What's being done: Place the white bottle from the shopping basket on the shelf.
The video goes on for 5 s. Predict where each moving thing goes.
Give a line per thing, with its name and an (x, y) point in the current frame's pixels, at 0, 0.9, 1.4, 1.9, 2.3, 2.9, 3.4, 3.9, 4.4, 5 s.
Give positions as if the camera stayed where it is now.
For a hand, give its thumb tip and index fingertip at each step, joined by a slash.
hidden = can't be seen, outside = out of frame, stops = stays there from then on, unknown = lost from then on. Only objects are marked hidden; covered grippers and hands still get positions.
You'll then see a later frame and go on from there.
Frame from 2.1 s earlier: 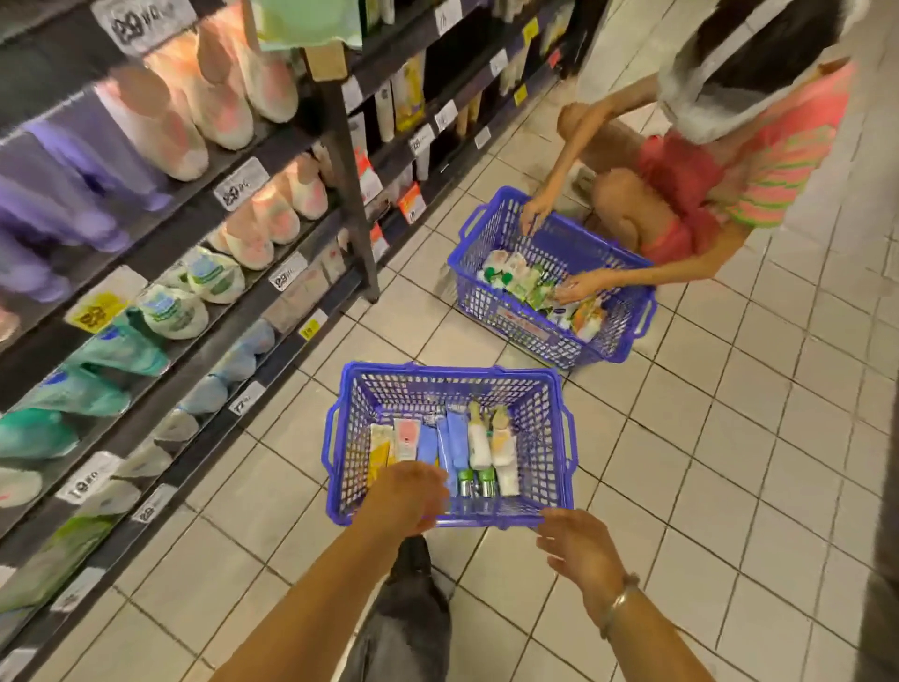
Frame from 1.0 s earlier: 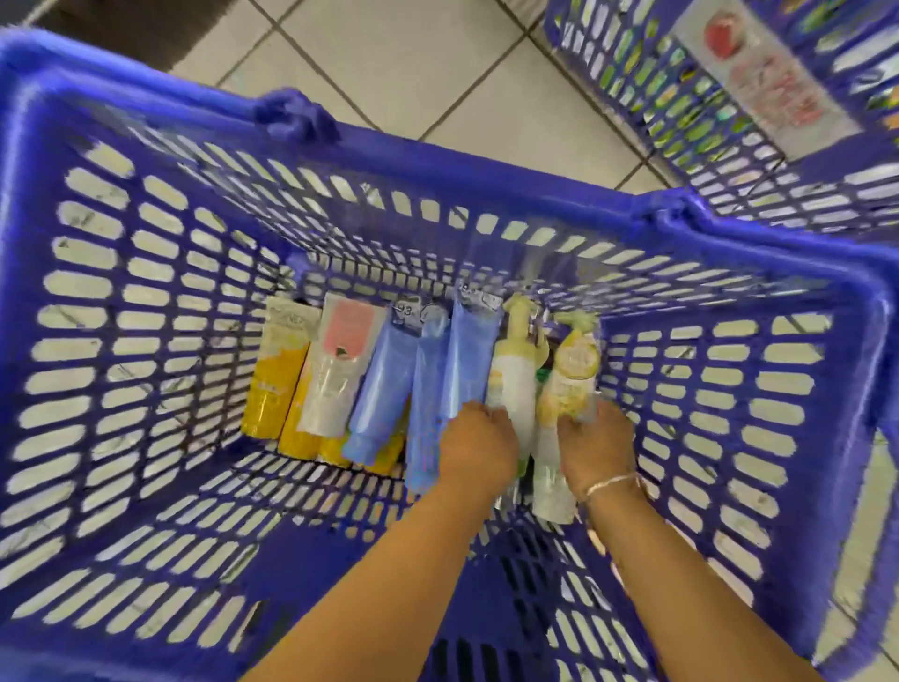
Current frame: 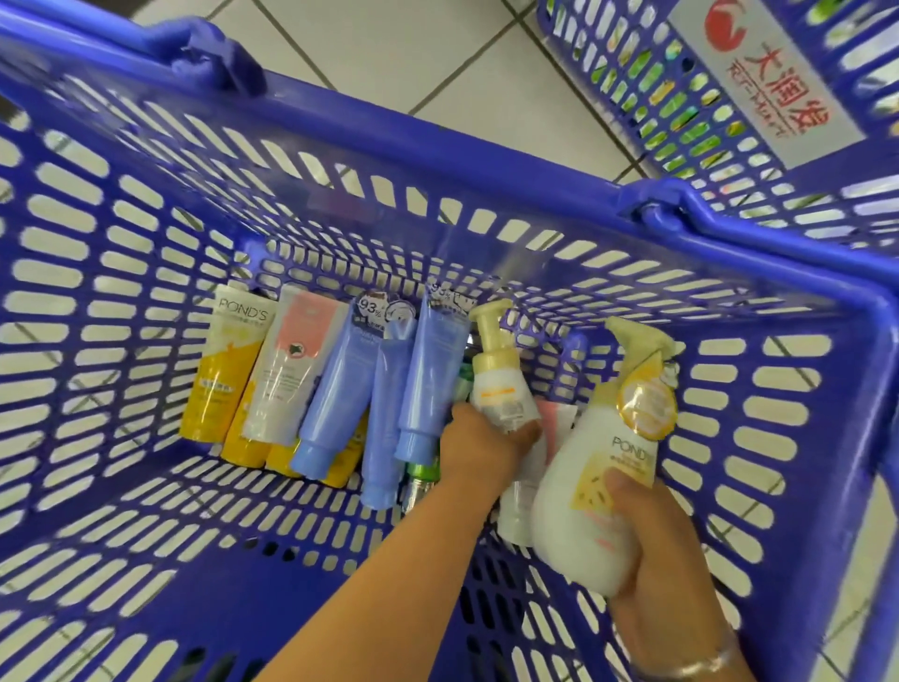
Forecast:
white pump bottle with yellow top: (503, 397) (345, 473) hidden hidden hidden hidden hidden hidden hidden hidden
left hand: (540, 419)/(482, 413) (440, 637)/(387, 461) unknown

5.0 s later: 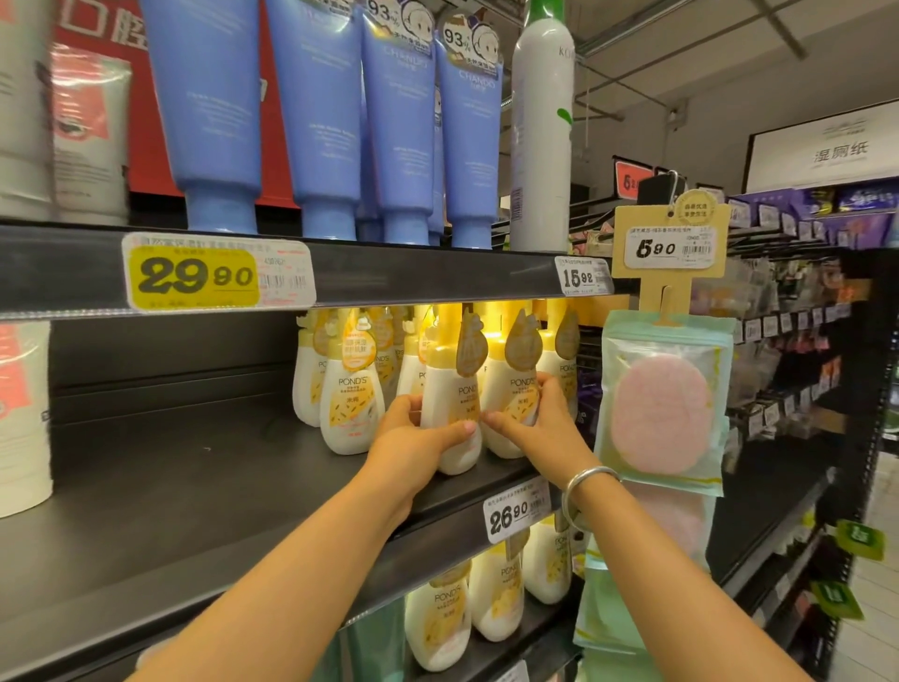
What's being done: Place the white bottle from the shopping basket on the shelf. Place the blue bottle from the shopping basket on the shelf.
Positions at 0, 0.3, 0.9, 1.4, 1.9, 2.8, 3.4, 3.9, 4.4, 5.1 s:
white pump bottle with yellow top: (451, 398) (447, 396) (432, 395) (432, 394) (434, 395) hidden hidden hidden hidden hidden
left hand: (476, 419)/(445, 398) (469, 423)/(445, 398) (456, 420)/(422, 400) (455, 420)/(423, 400) (453, 422)/(401, 393) outside unknown
right hand: (480, 415)/(520, 372) (481, 413)/(508, 376) (470, 381)/(519, 360) (465, 399)/(521, 364) (484, 403)/(537, 374) outside unknown

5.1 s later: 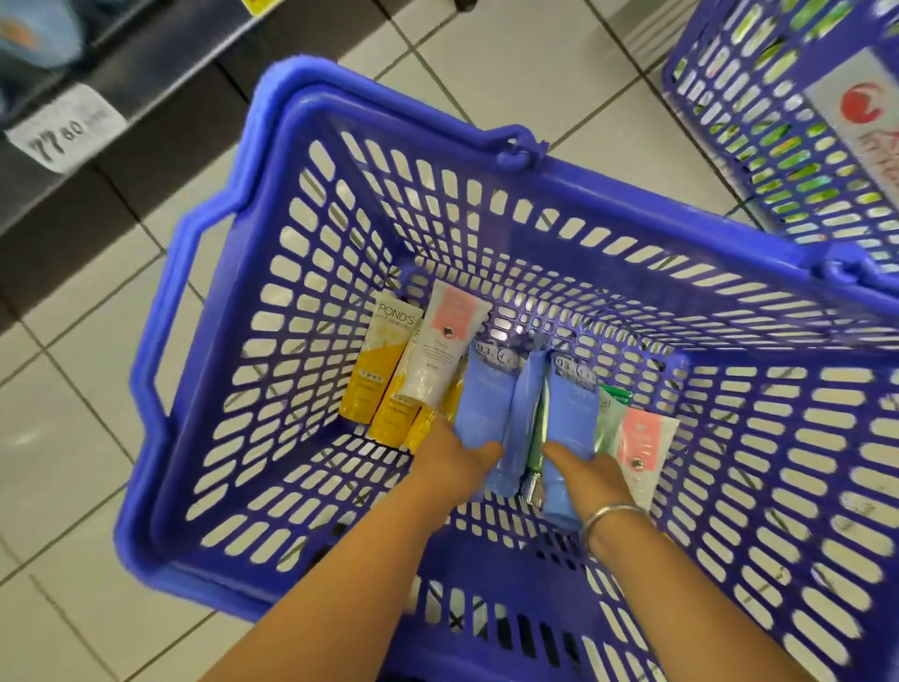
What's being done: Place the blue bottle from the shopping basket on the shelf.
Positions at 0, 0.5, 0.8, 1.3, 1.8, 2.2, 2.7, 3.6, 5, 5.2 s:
right hand: (542, 448)/(551, 459) (635, 679)/(736, 637) unknown

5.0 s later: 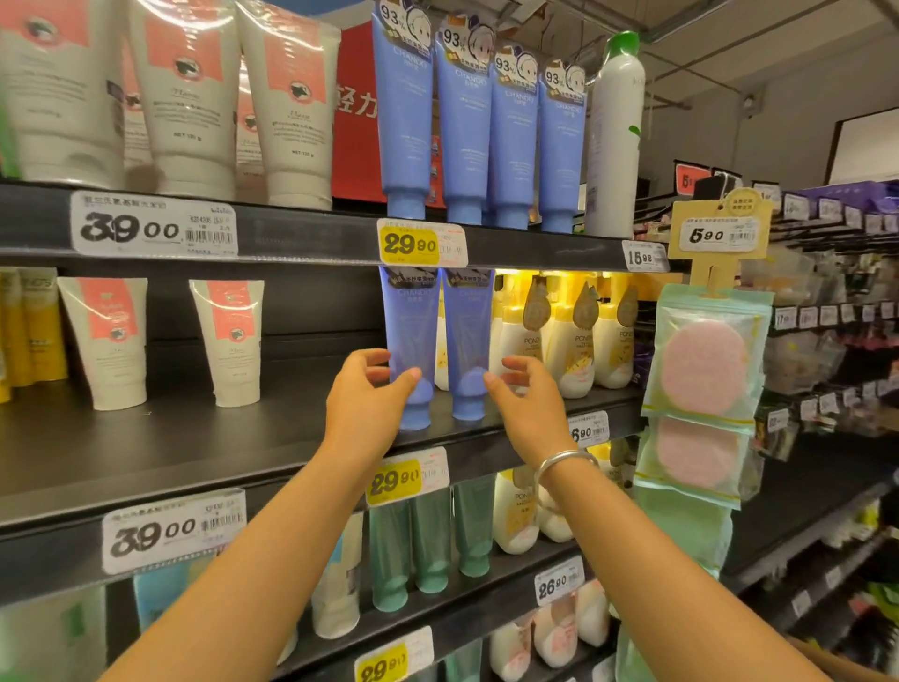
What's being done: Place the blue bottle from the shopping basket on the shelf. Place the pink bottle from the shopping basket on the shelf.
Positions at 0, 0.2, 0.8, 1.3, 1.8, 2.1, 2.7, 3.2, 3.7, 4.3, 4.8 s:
left hand: (417, 368)/(396, 353) (444, 404)/(435, 396) outside outside outside outside outside outside outside outside outside
right hand: (485, 370)/(500, 356) (517, 420)/(517, 414) outside outside outside outside outside outside outside outside outside

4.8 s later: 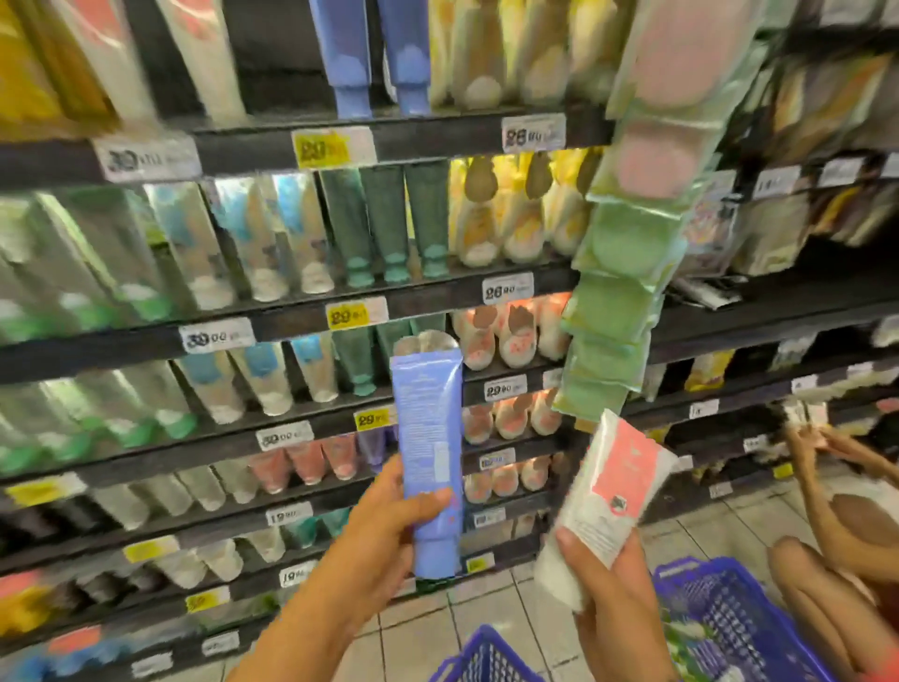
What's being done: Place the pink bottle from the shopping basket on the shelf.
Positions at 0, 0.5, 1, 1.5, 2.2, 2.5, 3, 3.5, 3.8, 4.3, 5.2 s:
blue tube: (428, 457) (322, 331) (189, 150) (155, 121) (232, 20) (263, 27) (277, 30) (274, 23) stops
white tube with pink label: (608, 503) (514, 362) (378, 202) (330, 131) (400, 126) (419, 135) (422, 134) (398, 124) (324, 104) outside (156, 27)
left hand: (460, 528)/(455, 464) (360, 359)/(353, 329) (181, 153)/(220, 161) (124, 85)/(212, 122) (252, 15)/outside (280, 34)/(272, 5) (291, 60)/(285, 39) (288, 49)/(275, 28) (189, 28)/(179, 18) (84, 1)/outside (155, 56)/(153, 41)
right hand: (551, 548)/(574, 495) (449, 406)/(474, 360) (292, 235)/(346, 212) (247, 155)/(309, 138) (333, 155)/(377, 132) (347, 161)/(402, 144) (369, 168)/(398, 137) (339, 158)/(382, 134) (265, 139)/(310, 117) (77, 46)/outside (146, 78)/(171, 37)

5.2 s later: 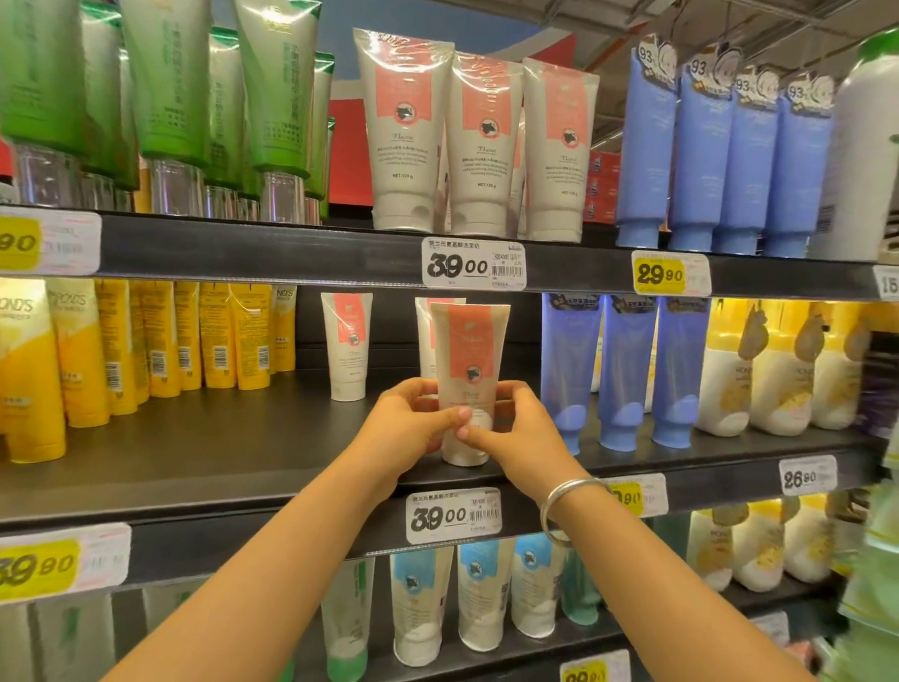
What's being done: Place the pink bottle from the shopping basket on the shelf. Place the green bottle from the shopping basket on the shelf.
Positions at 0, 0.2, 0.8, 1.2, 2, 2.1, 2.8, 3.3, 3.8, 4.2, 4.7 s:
left hand: (469, 405)/(457, 384) (462, 394)/(446, 372) outside outside outside outside outside outside outside outside outside
right hand: (452, 422)/(477, 384) (471, 416)/(490, 382) outside outside unknown

